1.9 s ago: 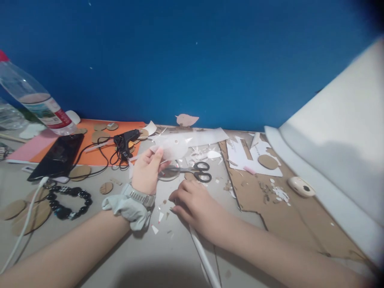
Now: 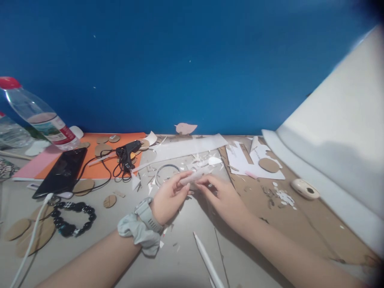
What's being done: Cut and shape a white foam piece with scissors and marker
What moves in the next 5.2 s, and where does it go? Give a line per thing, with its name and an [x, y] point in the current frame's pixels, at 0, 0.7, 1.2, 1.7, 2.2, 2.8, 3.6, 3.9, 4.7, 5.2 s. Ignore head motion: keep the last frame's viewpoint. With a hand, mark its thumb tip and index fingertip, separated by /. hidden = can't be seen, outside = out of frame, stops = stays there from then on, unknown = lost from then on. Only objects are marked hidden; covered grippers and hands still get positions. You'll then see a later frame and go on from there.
white foam bird cutout: [196, 175] [201, 177] [200, 177] [200, 182] [206, 179] [196, 204] [186, 217] [186, 216] [184, 217] [183, 217]
left hand: [194, 186]/[194, 172] [195, 183]/[189, 166] [192, 184]/[189, 191] [190, 183]/[187, 190] [174, 159]/[177, 166] [175, 192]/[171, 188] [171, 181]/[166, 183] [174, 182]/[171, 181] stops
right hand: [199, 183]/[197, 189] [199, 180]/[196, 175] [199, 182]/[195, 180] [196, 185]/[193, 183] [199, 182]/[194, 182] [194, 206]/[193, 208] [203, 210]/[202, 214] [200, 216]/[198, 220] [195, 216]/[195, 216] [196, 217]/[191, 220]

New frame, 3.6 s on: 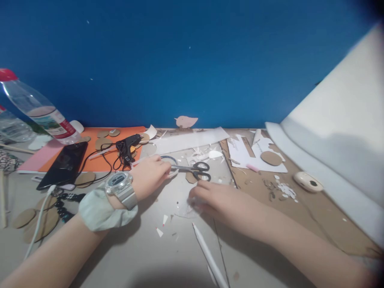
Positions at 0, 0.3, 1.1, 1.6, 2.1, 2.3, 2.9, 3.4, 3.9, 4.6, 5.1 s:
thin roll of double-sided tape: [167, 166] [167, 164] [166, 164] [166, 164] [164, 164] [163, 162] [163, 166] [177, 160] stops
left hand: [171, 173]/[166, 176] [174, 175]/[171, 174] [173, 175]/[170, 175] [173, 175]/[169, 175] [170, 173]/[169, 174] [166, 171]/[165, 174] [164, 169]/[164, 172] [178, 165]/[179, 164] [175, 169]/[180, 160] [176, 170]/[180, 163] [177, 172]/[183, 166]
right hand: [202, 201]/[201, 205] [199, 207]/[198, 211] [195, 207]/[195, 207] [195, 208]/[191, 211] [193, 204]/[192, 204] [194, 193]/[194, 195] [207, 174]/[202, 172] [204, 176]/[203, 164] [203, 182]/[200, 172] [202, 181]/[200, 169] [199, 185]/[198, 177]

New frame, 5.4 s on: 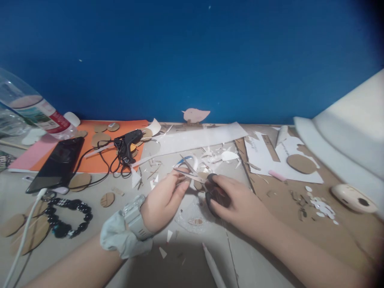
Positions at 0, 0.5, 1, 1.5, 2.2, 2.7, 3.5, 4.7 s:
black-handled scissors: [203, 181] [202, 181] [202, 182] [202, 181] [204, 181] [209, 173] [201, 178] [203, 180]
thin roll of double-sided tape: [187, 166] [186, 166] [186, 165] [186, 165] [187, 166] [183, 168] [175, 169] [175, 169]
small white tape snippet: hidden hidden hidden hidden hidden [190, 174] [188, 187] [187, 178]
left hand: [186, 182]/[191, 174] [186, 182]/[192, 174] [187, 181]/[192, 174] [186, 180]/[192, 175] [186, 180]/[190, 178] [186, 181]/[191, 172] [187, 181]/[176, 160] [183, 176]/[188, 175]
right hand: [210, 198]/[209, 191] [210, 198]/[209, 192] [211, 196]/[210, 192] [212, 194]/[209, 191] [212, 193]/[211, 189] [216, 186]/[213, 180] [213, 188]/[214, 184] [213, 191]/[213, 183]

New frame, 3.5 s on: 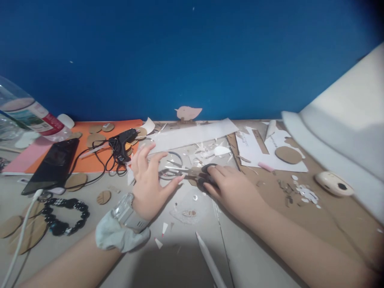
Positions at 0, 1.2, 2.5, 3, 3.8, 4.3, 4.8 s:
small white tape snippet: [181, 181] [180, 172] [202, 176] [202, 178] [200, 187] [200, 180] [200, 181]
left hand: [181, 175]/[169, 156] [176, 171]/[181, 170] [160, 158]/[205, 177] [159, 157]/[207, 178] [172, 163]/[188, 174] [200, 224]/[184, 217] [196, 218]/[186, 215]
right hand: [206, 182]/[207, 177] [206, 184]/[206, 177] [212, 179]/[203, 176] [211, 180]/[204, 181] [207, 182]/[205, 187] [206, 180]/[205, 183] [205, 180]/[204, 183]

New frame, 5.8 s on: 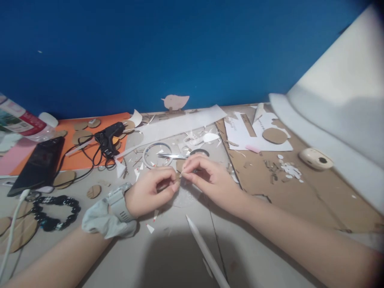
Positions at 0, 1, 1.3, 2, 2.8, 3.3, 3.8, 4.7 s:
tiny brown cardboard piece: [179, 176] [180, 178] [180, 179] [185, 182] [181, 180] [181, 184] stops
small white tape snippet: [181, 174] [180, 176] [180, 176] [184, 181] [181, 179] hidden hidden hidden
left hand: [174, 185]/[173, 192] [179, 184]/[179, 190] [180, 183]/[177, 191] [184, 186]/[183, 193] [178, 185]/[173, 194] [177, 194]/[172, 200] [177, 194]/[172, 200] [181, 193]/[178, 202]
right hand: [186, 173]/[186, 178] [184, 176]/[187, 179] [184, 177]/[185, 177] [185, 173]/[190, 182] [185, 183]/[187, 191] [186, 188]/[187, 197] [186, 190]/[188, 198] [183, 184]/[188, 194]

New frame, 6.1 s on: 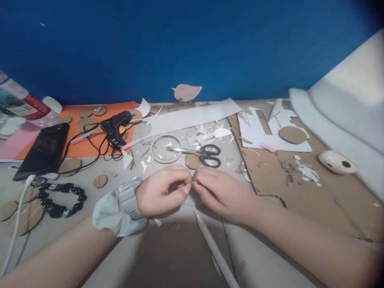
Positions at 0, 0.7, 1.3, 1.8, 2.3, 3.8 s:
tiny brown cardboard piece: [192, 181] [193, 181] [194, 179] [190, 180] [185, 181] [195, 172]
left hand: [187, 189]/[182, 195] [188, 190]/[186, 196] [189, 189]/[187, 196] [188, 185]/[193, 194] [185, 177]/[182, 190] [192, 172]/[189, 181]
right hand: [195, 186]/[198, 195] [198, 185]/[202, 193] [198, 184]/[202, 194] [227, 145]/[227, 157] [199, 185]/[188, 182] [197, 167]/[205, 174]

